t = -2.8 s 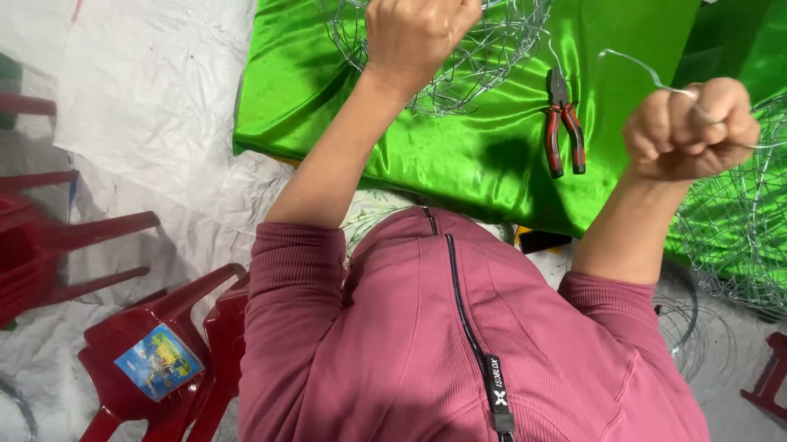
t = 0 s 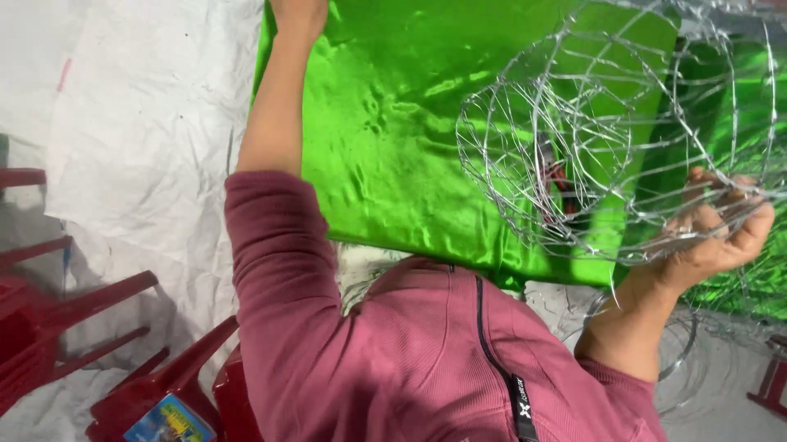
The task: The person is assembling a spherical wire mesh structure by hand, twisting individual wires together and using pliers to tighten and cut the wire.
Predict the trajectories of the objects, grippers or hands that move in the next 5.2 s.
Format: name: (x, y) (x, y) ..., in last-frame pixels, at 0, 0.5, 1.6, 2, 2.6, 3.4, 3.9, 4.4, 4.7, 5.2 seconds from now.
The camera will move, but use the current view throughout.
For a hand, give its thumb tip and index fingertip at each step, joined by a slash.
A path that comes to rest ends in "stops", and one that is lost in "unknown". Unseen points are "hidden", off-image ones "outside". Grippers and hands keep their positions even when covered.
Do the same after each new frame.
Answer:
spherical wire mesh frame: (621, 133) (447, 140) (432, 149) (434, 144) (428, 144) (421, 140) (424, 134) (425, 133) (426, 132) (415, 129)
thin silver wire strand: (614, 289) (499, 234) (437, 240) (460, 248) (487, 251) (477, 259) (488, 256) (495, 267) (571, 175) (457, 238)
right hand: (706, 201)/(735, 201) (545, 150)/(557, 138) (455, 209)/(469, 205) (480, 197)/(466, 197) (469, 191)/(461, 204) (474, 183)/(462, 188) (481, 202)/(466, 176) (474, 217)/(474, 193) (493, 208)/(479, 202) (520, 126)/(519, 111)

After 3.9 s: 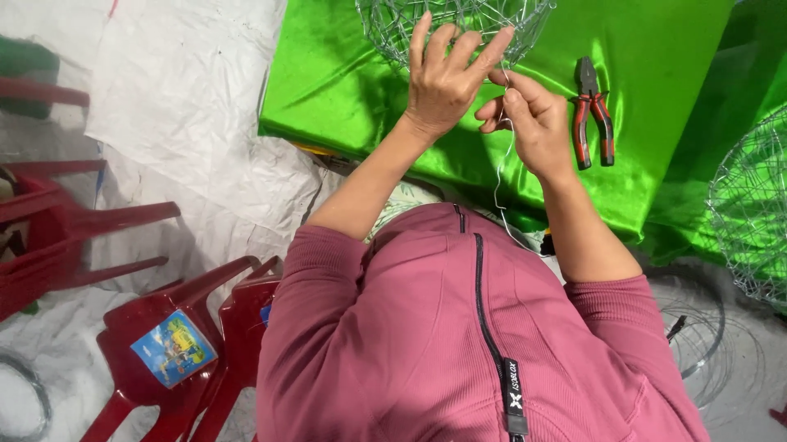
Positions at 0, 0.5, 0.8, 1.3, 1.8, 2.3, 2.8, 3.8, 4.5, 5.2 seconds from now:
spherical wire mesh frame: (455, 15) (456, 15) (458, 18) (447, 12) (448, 7) (505, 15) (535, 21) (488, 53) (501, 64) (502, 66)
thin silver wire strand: (505, 160) (511, 165) (607, 53) (476, 145) (384, 101) (431, 90) (431, 76) (369, 139) (403, 194) (531, 181)
left hand: (481, 42)/(508, 28) (491, 54)/(501, 45) (492, 61)/(501, 57) (477, 61)/(463, 51) (461, 54)/(462, 43) (438, 61)/(416, 22) (406, 88)/(390, 49) (434, 143)/(429, 124) (426, 143)/(424, 130) (476, 140)/(474, 97)
right hand: (506, 94)/(493, 70) (497, 104)/(500, 80) (518, 88)/(503, 92) (557, 29)/(558, 14) outside outside (643, 11)/(628, 15) (539, 63)/(544, 63) (415, 168)/(422, 136) (508, 137)/(504, 131)

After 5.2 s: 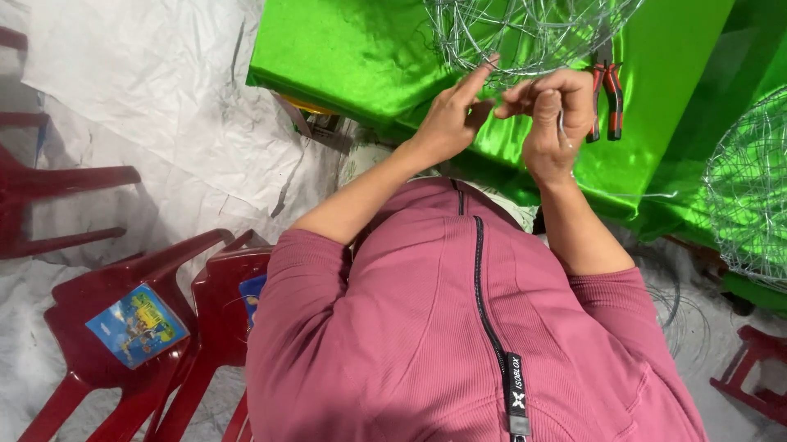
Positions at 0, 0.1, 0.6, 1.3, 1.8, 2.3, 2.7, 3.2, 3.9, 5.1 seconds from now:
spherical wire mesh frame: (529, 22) (530, 25) (526, 24) (550, 13) (535, 16) (526, 18) (521, 21) (516, 19) (514, 15) (513, 11)
thin silver wire strand: (566, 141) (598, 151) (708, 69) (776, 56) (720, 61) (665, 141) (561, 87) (600, 86) (619, 109) (617, 127)
left hand: (492, 103)/(496, 56) (503, 105)/(513, 57) (556, 99)/(554, 45) (563, 81)/(559, 77) (558, 69)/(572, 62) (556, 64)/(569, 54) (544, 76)/(556, 62) (539, 67)/(553, 57) (536, 60)/(549, 59) (531, 56)/(530, 79)
right hand: (548, 91)/(541, 87) (570, 83)/(563, 81) (666, 50)/(643, 47) (666, 71)/(668, 66) (614, 75)/(598, 85) (599, 70)/(589, 81) (564, 90)/(567, 95) (597, 82)/(605, 101) (638, 118)/(622, 119) (672, 145)/(663, 144)

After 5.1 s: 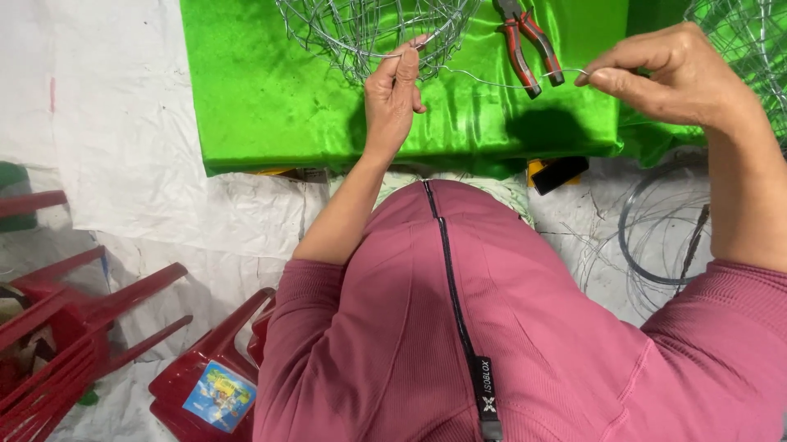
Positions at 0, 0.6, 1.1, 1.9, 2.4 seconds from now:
thin silver wire strand: (529, 83) (514, 112) (438, 120) (581, 89) (553, 12)
left hand: (410, 57)/(427, 73) (413, 66)/(430, 75) (401, 70)/(410, 49) (365, 62)/(384, 38) (365, 45)/(379, 44)
right hand: (589, 80)/(583, 81) (594, 97)/(568, 94) (471, 150)/(473, 85) (484, 81)/(455, 64) (477, 49)/(471, 60)

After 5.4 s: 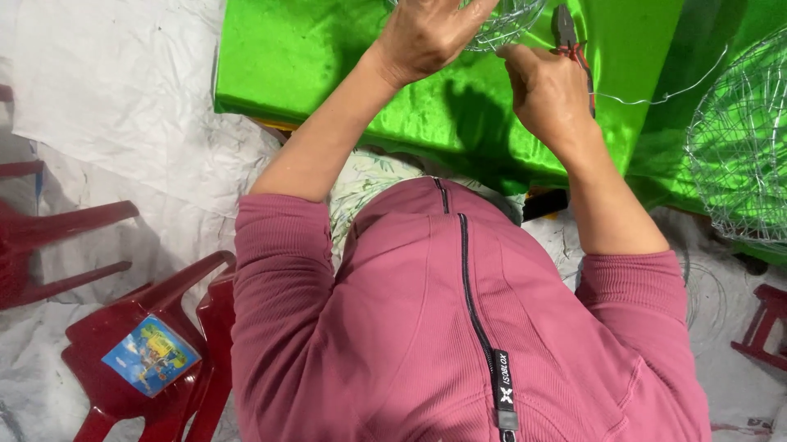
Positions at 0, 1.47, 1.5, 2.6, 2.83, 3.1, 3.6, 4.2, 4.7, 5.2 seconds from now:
spherical wire mesh frame: hidden outside outside outside outside outside outside outside outside (435, 8)
thin silver wire strand: (621, 101) (694, 50) (693, 48) outside outside outside outside (612, 14) (428, 101) (466, 122)
right hand: (522, 66)/(500, 52) outside outside outside outside/(562, 14) outside/(570, 3) outside/(610, 11) (531, 32)/(527, 29) (582, 73)/(601, 53) (564, 86)/(582, 76)

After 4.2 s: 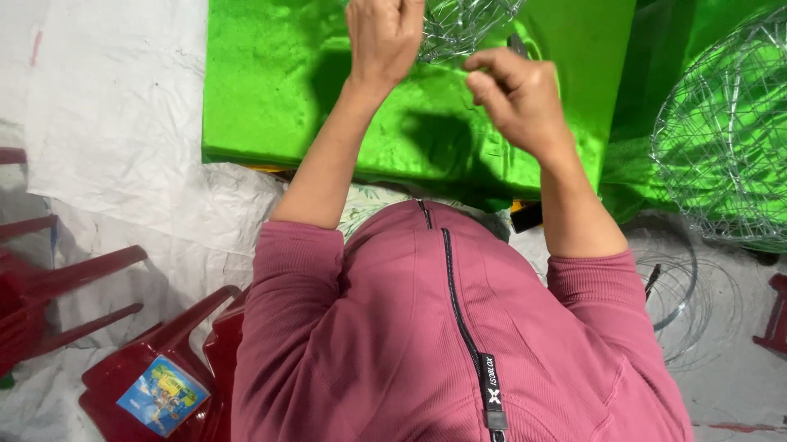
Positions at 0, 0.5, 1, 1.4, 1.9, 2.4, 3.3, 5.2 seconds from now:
spherical wire mesh frame: (453, 17) (392, 46) (386, 56) (387, 62) (383, 69) (382, 68) (376, 64) hidden
red and black pliers: hidden (532, 81) (532, 76) (566, 82) (492, 128) (465, 115) (450, 112) (522, 99)
thin silver wire strand: (541, 52) (389, 140) (430, 154) (425, 154) (398, 149) (422, 154) (411, 168) hidden
left hand: outside/(404, 9) (332, 39)/(335, 60) (343, 65)/(345, 66) (348, 79)/(349, 78) (334, 91)/(329, 92) (407, 107)/(396, 87) (379, 98)/(377, 90) unknown
right hand: (471, 73)/(469, 70) (540, 95)/(555, 75) (529, 107)/(545, 96) (551, 103)/(552, 106) (509, 164)/(512, 164) (484, 149)/(492, 148) (467, 144)/(471, 141) (536, 148)/(544, 147)

